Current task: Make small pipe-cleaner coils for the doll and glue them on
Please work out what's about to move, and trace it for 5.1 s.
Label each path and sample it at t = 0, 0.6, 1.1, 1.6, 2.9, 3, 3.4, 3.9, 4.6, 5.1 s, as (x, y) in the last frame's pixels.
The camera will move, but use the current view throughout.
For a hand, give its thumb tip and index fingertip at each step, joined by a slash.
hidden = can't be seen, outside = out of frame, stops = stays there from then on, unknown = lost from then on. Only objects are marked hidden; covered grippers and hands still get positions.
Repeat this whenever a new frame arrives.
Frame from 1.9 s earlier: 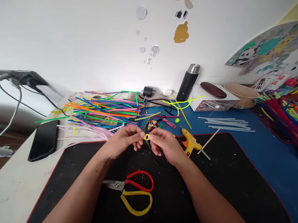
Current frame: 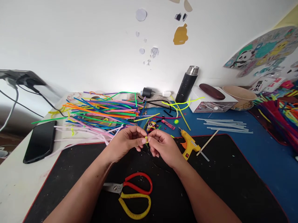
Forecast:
small yellow pipe-cleaner coil: (147, 140) (147, 138) (147, 137) (147, 136) (147, 135) (147, 134) (146, 134) (148, 133) (148, 135) (148, 136)
left hand: (150, 141)/(147, 137) (150, 140)/(149, 138) (151, 141)/(149, 136) (150, 140)/(147, 136) (149, 136)/(146, 133) (148, 135)/(146, 132) (148, 134)/(147, 132) (149, 134)/(146, 134) (150, 134)/(147, 136) (151, 138)/(148, 136)

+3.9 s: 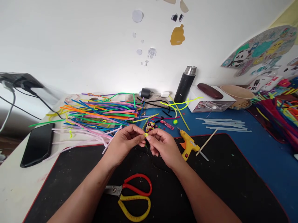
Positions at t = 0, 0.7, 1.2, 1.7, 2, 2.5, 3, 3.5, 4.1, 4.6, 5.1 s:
small yellow pipe-cleaner coil: (146, 134) (147, 136) (147, 137) (147, 139) (146, 141) (146, 143) (146, 143) (146, 143) (146, 142) (146, 137) (144, 136)
left hand: (147, 135)/(144, 135) (149, 135)/(146, 137) (149, 139)/(147, 137) (149, 139)/(147, 137) (148, 139)/(147, 139) (146, 141)/(146, 141) (146, 141)/(146, 141) (146, 140)/(147, 141) (146, 140)/(147, 141) (150, 141)/(147, 143) (146, 135)/(143, 141)
right hand: (146, 135)/(148, 138) (147, 134)/(149, 138) (147, 135)/(149, 138) (147, 137)/(149, 140) (147, 139)/(149, 141) (147, 142)/(148, 142) (146, 141)/(149, 143) (146, 141)/(149, 142) (146, 141)/(148, 143) (147, 136)/(149, 138) (145, 139)/(146, 134)

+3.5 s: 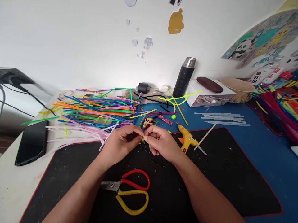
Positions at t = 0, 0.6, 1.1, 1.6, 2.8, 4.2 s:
small yellow pipe-cleaner coil: (143, 139) (143, 138) (143, 133) (140, 132) (143, 136) (141, 136)
right hand: (143, 137)/(146, 138) (143, 137)/(146, 139) (144, 132)/(146, 134) (142, 135)/(143, 129) (140, 138)/(142, 136) (141, 138)/(141, 137)

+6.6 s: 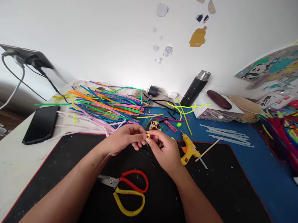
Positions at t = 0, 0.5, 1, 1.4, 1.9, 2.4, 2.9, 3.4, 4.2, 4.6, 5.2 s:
left hand: (151, 137)/(146, 140) (151, 134)/(146, 136) (152, 135)/(147, 137) (152, 136)/(148, 137) (153, 138)/(150, 137) (154, 138)/(150, 137) (154, 136)/(149, 134) (152, 134)/(149, 135) (150, 134)/(148, 127) (150, 136)/(149, 129) (148, 134)/(146, 128)
right hand: (148, 138)/(146, 134) (150, 134)/(150, 138) (151, 134)/(151, 139) (150, 135)/(151, 138) (151, 135)/(151, 138) (151, 134)/(151, 137) (151, 134)/(151, 136) (149, 138)/(148, 140) (151, 134)/(149, 136) (149, 136)/(149, 139) (150, 137)/(148, 135)

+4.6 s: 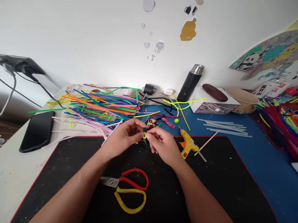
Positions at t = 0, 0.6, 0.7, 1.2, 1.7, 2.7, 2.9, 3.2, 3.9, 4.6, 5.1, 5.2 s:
small yellow pipe-cleaner coil: (144, 135) (141, 133) (142, 134) (147, 131) (146, 132) (145, 131) (145, 131) (147, 136) (149, 139) (137, 125) (140, 129) (141, 129)
yellow hot glue gun: (189, 142) (189, 142) (189, 142) (189, 142) (189, 142) (189, 142) (188, 143) (189, 144) (164, 126) (154, 108) stops
left hand: (147, 134)/(146, 127) (145, 132)/(143, 127) (145, 133)/(143, 128) (147, 133)/(147, 130) (148, 132)/(145, 135) (146, 130)/(143, 133) (147, 131)/(143, 135) (149, 134)/(146, 137) (150, 138)/(148, 136) (137, 122)/(137, 127) (139, 125)/(138, 131) (140, 126)/(139, 131)
right hand: (146, 134)/(146, 137) (147, 135)/(145, 134) (146, 136)/(144, 134) (148, 132)/(148, 134) (147, 132)/(148, 135) (179, 158)/(179, 150) (176, 157)/(177, 151) (180, 155)/(179, 152) (159, 141)/(155, 138) (149, 124)/(158, 129) (151, 121)/(150, 118) (152, 122)/(150, 118)

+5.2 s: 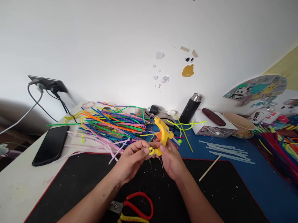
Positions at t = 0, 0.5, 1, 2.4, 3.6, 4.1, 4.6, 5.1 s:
small yellow pipe-cleaner coil: (151, 151) (142, 138) (141, 137) (142, 138) (142, 138) (142, 138) (132, 131) (142, 137)
yellow hot glue gun: (163, 133) (169, 138) (165, 150) (165, 150) (165, 150) (165, 150) (164, 149) (197, 169)
left hand: (151, 148)/(149, 152) (144, 137)/(140, 142) (143, 136)/(139, 140) (144, 136)/(140, 140) (144, 137)/(140, 141) (144, 137)/(140, 140) (131, 129)/(130, 135) (141, 137)/(139, 142)
right hand: (160, 144)/(157, 139) (162, 149)/(160, 141) (158, 151)/(154, 158) (159, 152)/(159, 165) (159, 151)/(160, 165) (158, 152)/(159, 165) (157, 150)/(156, 161) (198, 165)/(185, 170)

